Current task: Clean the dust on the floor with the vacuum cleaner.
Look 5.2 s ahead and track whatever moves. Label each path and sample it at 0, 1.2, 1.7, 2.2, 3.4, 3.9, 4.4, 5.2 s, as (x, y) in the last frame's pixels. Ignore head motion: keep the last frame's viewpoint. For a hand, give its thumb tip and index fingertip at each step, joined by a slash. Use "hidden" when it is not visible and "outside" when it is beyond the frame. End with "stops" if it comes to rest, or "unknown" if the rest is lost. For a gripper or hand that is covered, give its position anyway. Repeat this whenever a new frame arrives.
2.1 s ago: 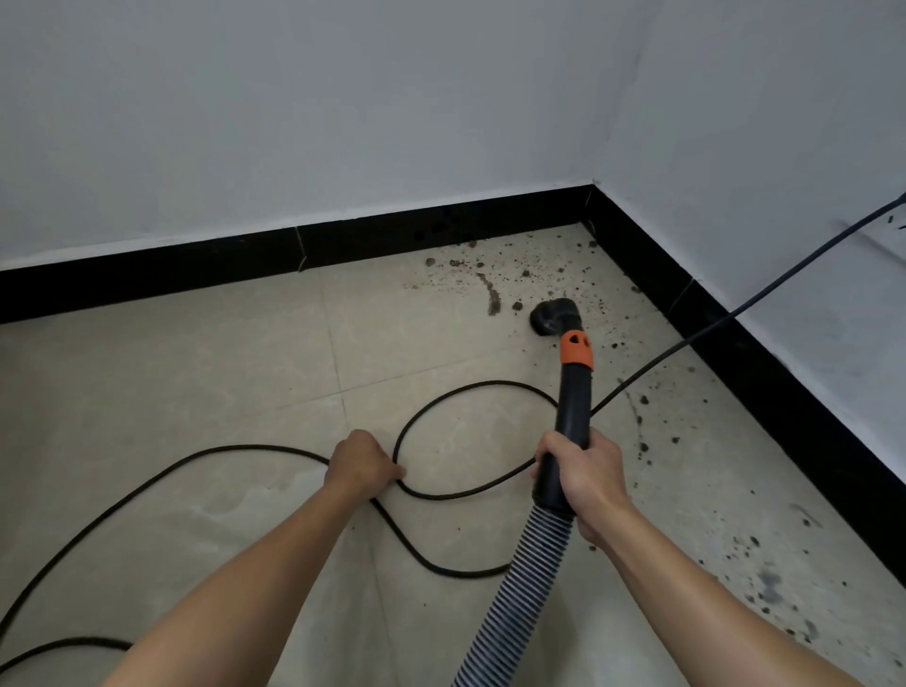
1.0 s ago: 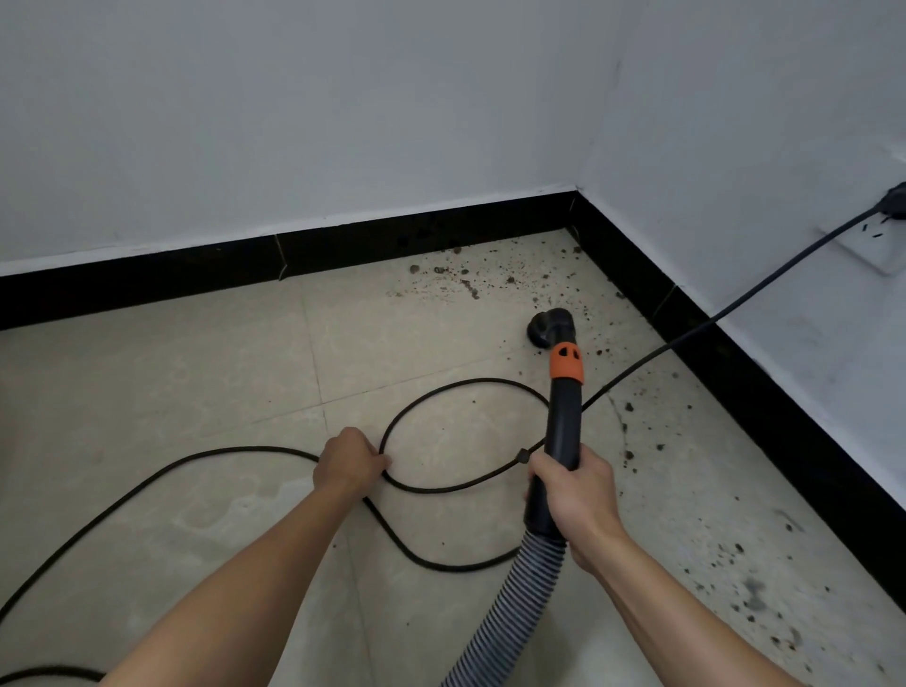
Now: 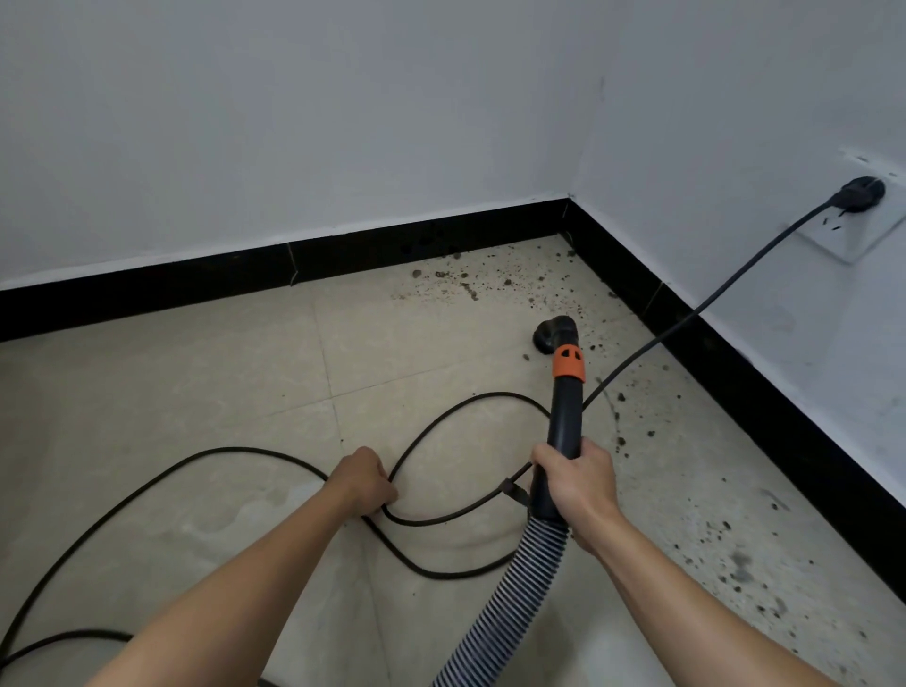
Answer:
black and orange vacuum wand with hose: (566, 415) (534, 506) (446, 532) (510, 422) (456, 330) (459, 293) (414, 313) (402, 338)
black power cord: (464, 510) (449, 513) (404, 510) (407, 447) (446, 443) stops
left hand: (388, 498)/(384, 492) (389, 498)/(379, 482) (363, 506)/(338, 497) (340, 445)/(328, 446) (357, 357)/(331, 337) (392, 342)/(397, 387) (353, 331)/(356, 379) (331, 367)/(327, 408)
right hand: (531, 453)/(544, 457) (516, 582)/(523, 571) (453, 616)/(459, 594) (476, 466)/(479, 467) (435, 357)/(435, 361) (425, 291)/(423, 312) (423, 274)/(427, 281) (406, 297)/(410, 303)

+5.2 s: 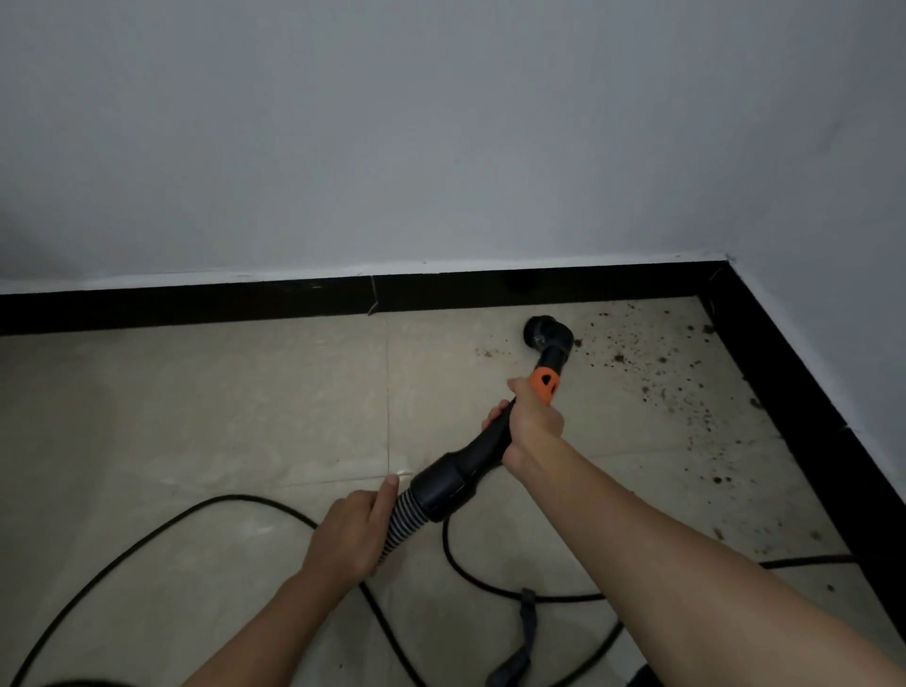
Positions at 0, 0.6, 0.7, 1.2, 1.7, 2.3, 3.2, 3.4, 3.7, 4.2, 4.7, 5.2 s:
black and orange vacuum wand with hose: (483, 450) (432, 472) (450, 466) (470, 463) (552, 435) (546, 418) (509, 397) (502, 396) (502, 415) (578, 367) (487, 374) (376, 422)
left hand: (392, 474)/(379, 532) (331, 495)/(325, 561) (350, 484)/(344, 550) (374, 470)/(361, 519) (460, 401)/(433, 450) (475, 406)/(464, 452) (451, 393)/(444, 437) (454, 441)/(442, 424) (439, 446)/(435, 432) (523, 412)/(517, 382) (423, 426)/(427, 409) (295, 455)/(307, 434)
right hand: (496, 390)/(500, 398) (455, 405)/(455, 424) (476, 398)/(475, 416) (502, 404)/(500, 419) (597, 398)/(592, 409) (587, 371)/(581, 383) (546, 349)/(540, 364) (537, 346)/(533, 360) (543, 372)/(536, 385) (606, 325)/(608, 335) (523, 328)/(523, 340) (416, 389)/(407, 399)

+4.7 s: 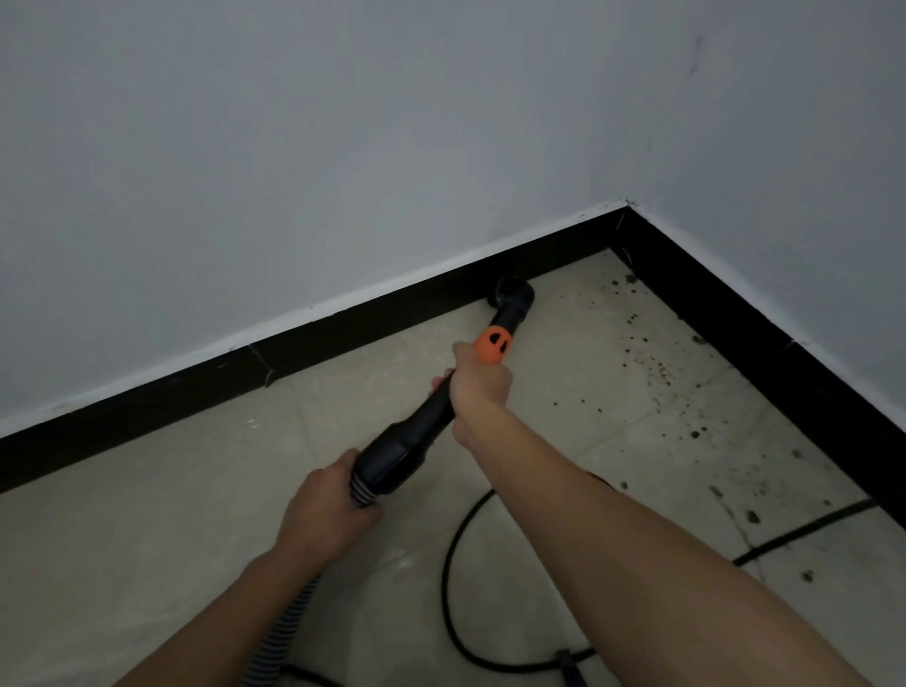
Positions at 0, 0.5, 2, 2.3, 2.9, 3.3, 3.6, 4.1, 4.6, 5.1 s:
black and orange vacuum wand with hose: (430, 416) (314, 537) (445, 538) (416, 499) (467, 507) (533, 492) (502, 428) (558, 448) (591, 433) (565, 378)
left hand: (375, 508)/(373, 488) (218, 621)/(224, 592) (337, 544)/(359, 534) (302, 552)/(331, 510) (346, 561)/(367, 545) (424, 543)/(436, 530) (418, 513)/(418, 501) (482, 509)/(483, 495) (511, 480)/(513, 458) (488, 427)/(489, 411)
right hand: (453, 349)/(457, 361) (350, 479)/(343, 493) (491, 510)/(478, 522) (471, 463)/(463, 481) (522, 469)/(516, 488) (587, 453)/(582, 468) (540, 370)/(536, 387) (602, 401)/(598, 415) (633, 391)/(632, 407) (601, 334)/(601, 345)

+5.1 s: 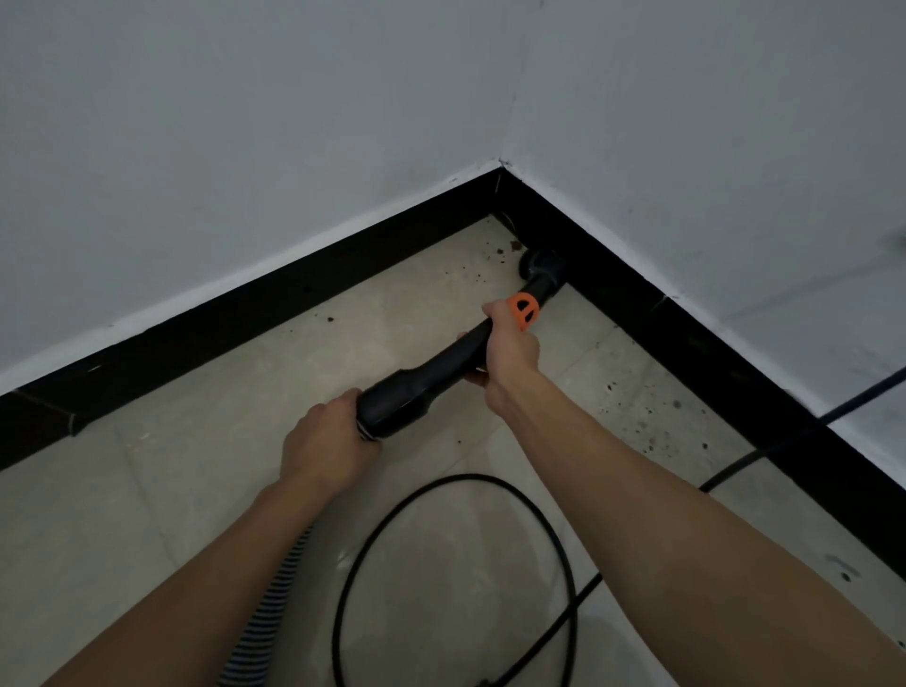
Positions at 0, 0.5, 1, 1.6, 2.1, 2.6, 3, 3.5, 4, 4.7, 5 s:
black and orange vacuum wand with hose: (449, 367) (425, 326) (432, 398) (383, 421) (224, 513) (249, 530) (289, 456) outside (249, 611) (388, 398) (409, 330)
left hand: (370, 436)/(369, 417) (372, 404)/(354, 382) (356, 487)/(358, 464) (313, 523)/(319, 503) (143, 670)/(140, 657) outside/(157, 682) (234, 605)/(218, 562) outside (112, 674)/(120, 663) (377, 510)/(364, 476) (429, 414)/(418, 407)
right hand: (482, 312)/(483, 325) (443, 269)/(452, 283) (459, 337)/(461, 351) (403, 356)/(406, 371) (243, 431)/(250, 448) (272, 441)/(284, 458) (294, 375)/(315, 389) outside (298, 550)/(301, 574) (389, 343)/(406, 350) (404, 276)/(420, 289)

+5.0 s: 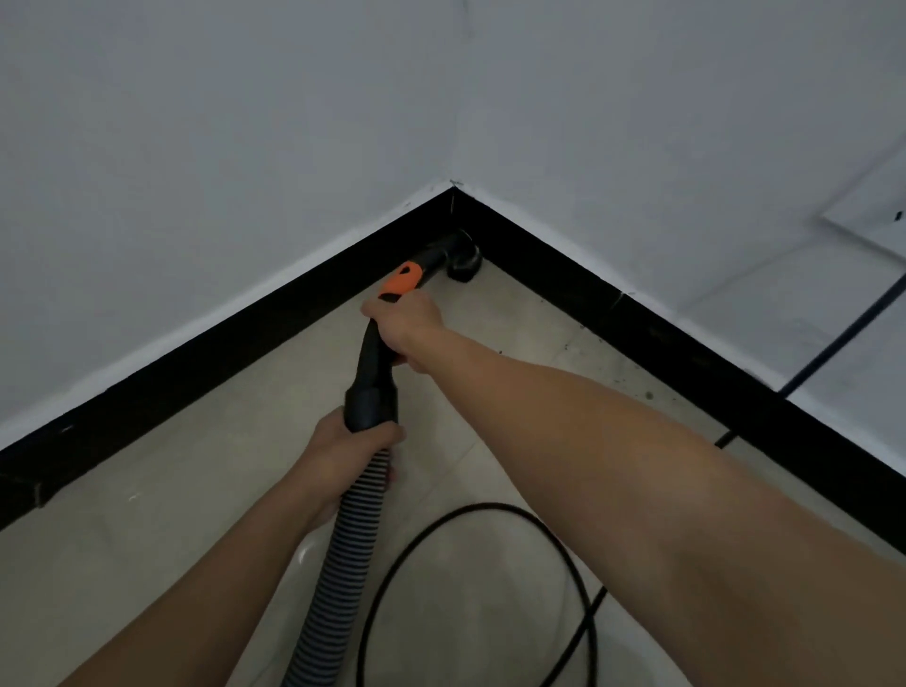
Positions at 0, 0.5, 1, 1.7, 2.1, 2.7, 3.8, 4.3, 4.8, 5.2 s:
black and orange vacuum wand with hose: (375, 357) (447, 449) (565, 537) (369, 446) (479, 527) (479, 479) (531, 569) (546, 548) (354, 551) (487, 583)
left hand: (404, 438)/(392, 432) (455, 558)/(449, 532) (554, 676)/(544, 626) (379, 560)/(367, 547) (456, 664)/(464, 616) (475, 606)/(470, 578) outside/(504, 663) (498, 672)/(508, 638) outside/(312, 671) outside
right hand: (365, 304)/(382, 315) (455, 377)/(484, 386) (593, 463)/(613, 478) (374, 367)/(409, 375) (501, 456)/(527, 466) (494, 408)/(519, 418) (555, 503)/(566, 510) (567, 485)/(577, 495) (382, 473)/(420, 479) (517, 511)/(544, 525)

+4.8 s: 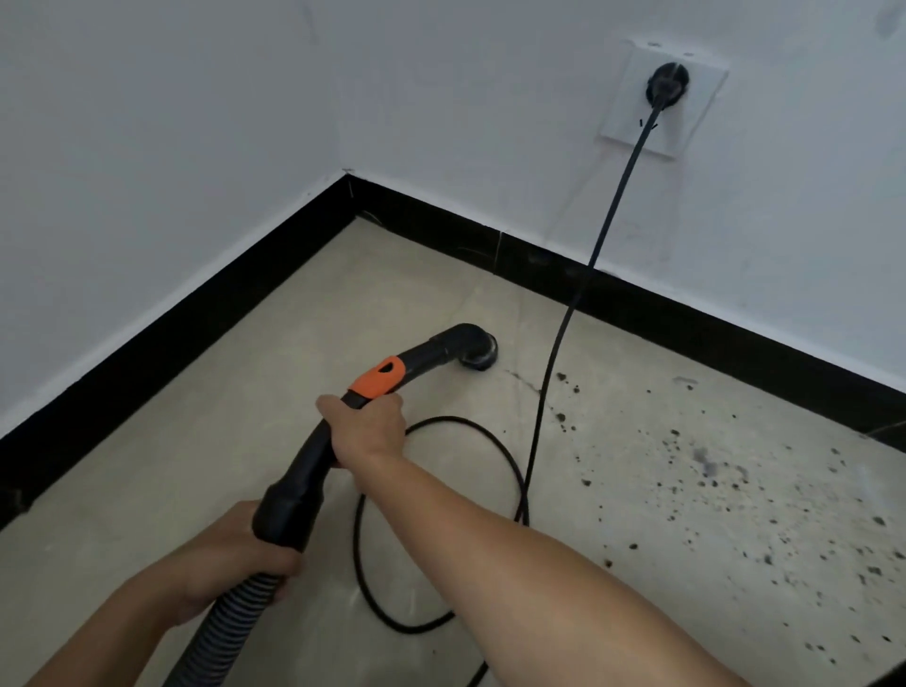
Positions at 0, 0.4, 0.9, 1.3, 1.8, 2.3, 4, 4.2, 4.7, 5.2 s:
black and orange vacuum wand with hose: (311, 462) (423, 463) (334, 485) (342, 500) (261, 520) (410, 529) outside (393, 655) (407, 589) (515, 561)
left hand: (296, 581)/(295, 556) (396, 571)/(408, 552) (290, 613)/(312, 579) (284, 632)/(310, 594) unknown
right hand: (322, 399)/(359, 405) (438, 405)/(465, 416) (357, 419)/(391, 432) (369, 428)/(405, 446) (266, 441)/(316, 438) (432, 469)/(461, 478) (434, 604)/(450, 598) (401, 567)/(414, 556) (429, 529)/(444, 525) (563, 521)/(540, 541)

